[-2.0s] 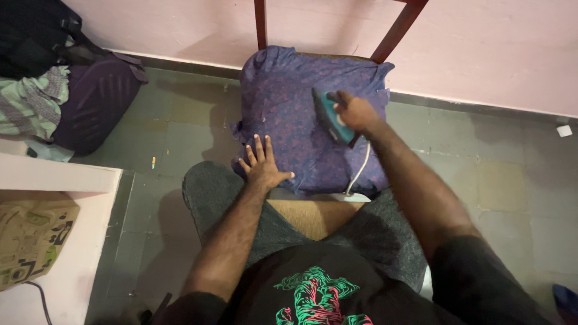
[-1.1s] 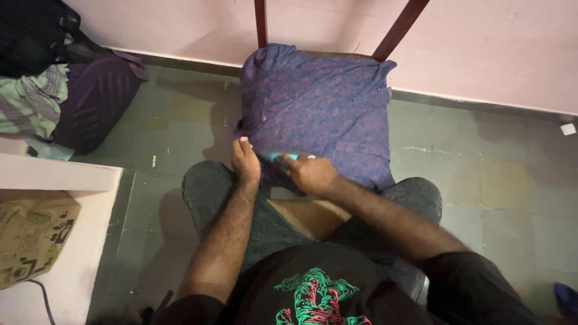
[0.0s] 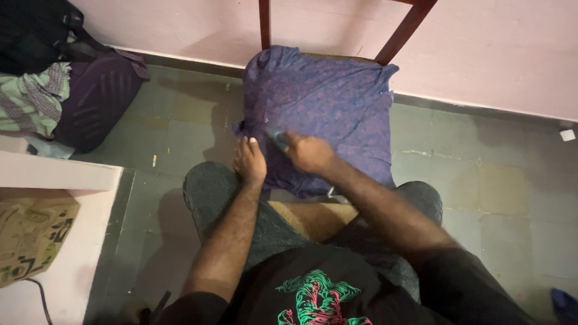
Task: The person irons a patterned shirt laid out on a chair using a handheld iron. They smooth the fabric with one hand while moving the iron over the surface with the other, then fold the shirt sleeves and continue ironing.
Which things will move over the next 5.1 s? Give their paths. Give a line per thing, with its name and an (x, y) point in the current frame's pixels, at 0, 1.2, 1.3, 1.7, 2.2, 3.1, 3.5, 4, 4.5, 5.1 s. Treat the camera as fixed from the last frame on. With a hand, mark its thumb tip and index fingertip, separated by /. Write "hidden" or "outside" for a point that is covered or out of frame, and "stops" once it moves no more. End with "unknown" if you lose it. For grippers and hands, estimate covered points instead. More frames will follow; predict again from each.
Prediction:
teal and black clothes iron: (287, 146) (350, 109) (342, 119) (308, 157) (305, 168) (350, 137) (309, 181) (313, 148) (347, 113) (286, 175)
left hand: (253, 140)/(244, 137) (290, 164)/(268, 134) (284, 155)/(269, 135) (264, 141)/(260, 131) (268, 142)/(264, 131) (277, 149)/(268, 134) (262, 146)/(261, 137) (264, 149)/(258, 143) (267, 152)/(260, 146) (237, 138)/(241, 139)
right hand: (287, 149)/(286, 133) (353, 98)/(359, 85) (345, 109)/(351, 92) (313, 168)/(311, 146) (311, 179)/(308, 159) (353, 133)/(355, 117) (310, 198)/(298, 179) (322, 152)/(320, 135) (351, 102)/(360, 91) (285, 189)/(277, 166)

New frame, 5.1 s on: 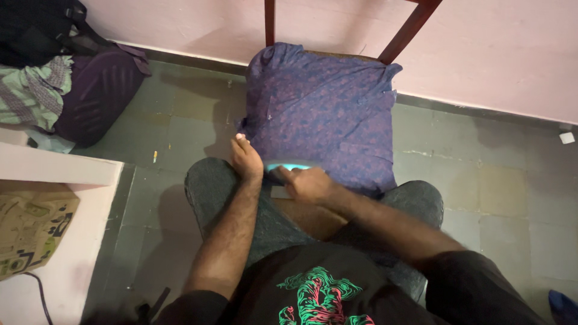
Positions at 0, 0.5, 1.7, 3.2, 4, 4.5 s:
teal and black clothes iron: (289, 173) (308, 142) (283, 161) (300, 165) (357, 127) (352, 131)
left hand: (240, 136)/(244, 137) (267, 137)/(265, 128) (251, 139)/(246, 132) (259, 138)/(249, 135) (286, 158)/(255, 134) (286, 158)/(254, 135)
right hand: (287, 187)/(280, 164) (315, 141)/(315, 125) (284, 170)/(281, 148) (302, 179)/(295, 157) (361, 120)/(365, 104) (355, 124)/(357, 108)

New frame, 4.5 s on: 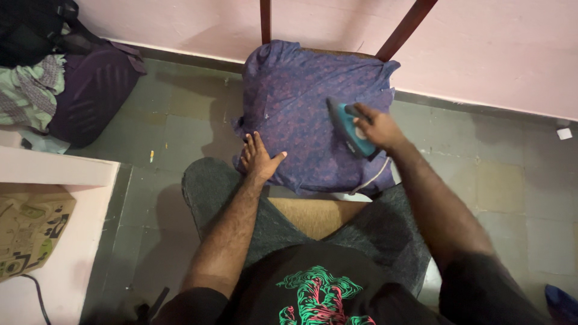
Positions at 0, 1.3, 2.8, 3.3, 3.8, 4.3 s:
teal and black clothes iron: (352, 127) (336, 117) (331, 150) (343, 69) (333, 89) (334, 92)
left hand: (286, 155)/(253, 132) (284, 153)/(251, 133) (307, 187)/(294, 187) (297, 188)/(296, 190) (300, 183)/(297, 186) (295, 188)/(293, 190)
right hand: (356, 120)/(358, 104) (341, 109)/(341, 93) (341, 148)/(343, 140) (339, 96)/(347, 81) (327, 120)/(334, 101) (345, 132)/(360, 109)

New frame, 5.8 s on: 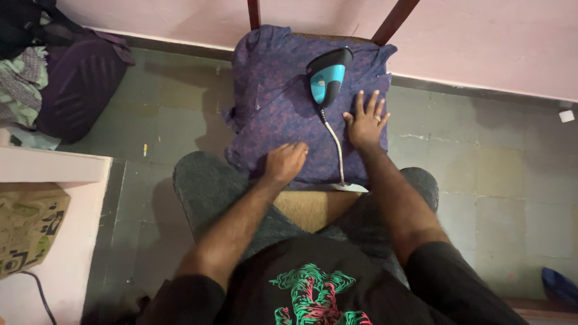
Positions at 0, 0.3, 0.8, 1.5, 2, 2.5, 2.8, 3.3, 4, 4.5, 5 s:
left hand: (305, 151)/(304, 149) (316, 160)/(326, 138) (313, 175)/(319, 145) (315, 181)/(319, 148) stops
right hand: (344, 115)/(362, 94) (345, 115)/(359, 97) (350, 108)/(367, 92) (370, 89)/(382, 82) (372, 94)/(374, 94) (374, 81)/(386, 72) (374, 80)/(387, 70) (369, 87)/(383, 73) (375, 81)/(390, 69) (395, 71)/(405, 68) (320, 100)/(330, 92)

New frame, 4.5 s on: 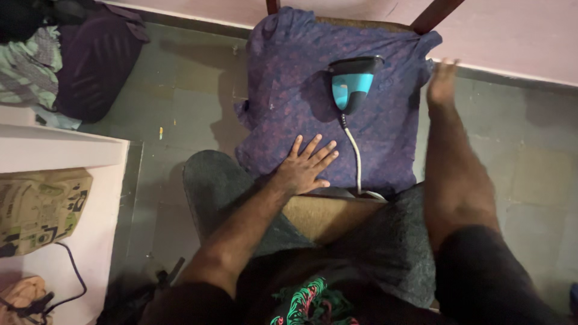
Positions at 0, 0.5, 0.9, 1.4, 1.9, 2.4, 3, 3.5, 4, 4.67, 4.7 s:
teal and black clothes iron: (353, 83) (352, 81) (364, 89) (350, 123) (378, 104) (410, 85) (406, 102) (355, 130) (403, 96) (350, 116) (344, 115)
left hand: (329, 186)/(336, 152) (327, 187)/(334, 153) (324, 174)/(327, 147) (306, 154)/(295, 124) (308, 154)/(296, 124) (308, 156)/(297, 126) (307, 154)/(296, 123) (301, 147)/(296, 123) (308, 158)/(298, 124) stops
right hand: (438, 61)/(451, 56) (341, 102)/(354, 92) (372, 90)/(362, 93) (368, 109)/(351, 112) (414, 83)/(393, 85) (453, 65)/(430, 65) (440, 86)/(425, 92) (367, 120)/(357, 125) (439, 75)/(423, 80) (373, 101)/(360, 103) (365, 101)/(352, 104)

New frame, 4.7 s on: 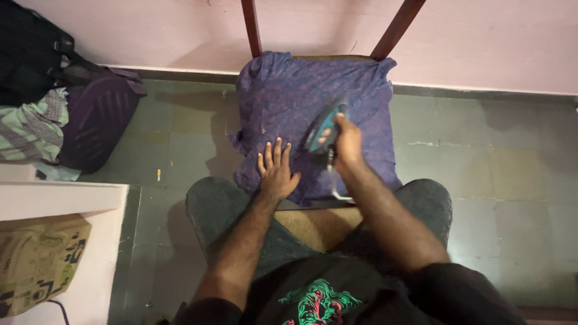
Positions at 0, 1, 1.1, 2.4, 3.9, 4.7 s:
teal and black clothes iron: (326, 129) (349, 93) (352, 90) (357, 116) (348, 124) (328, 140)
right hand: (342, 115)/(332, 119) (372, 67)/(363, 72) (375, 66)/(367, 69) (375, 101)/(365, 105) (366, 105)/(356, 110) (335, 130)/(330, 134)

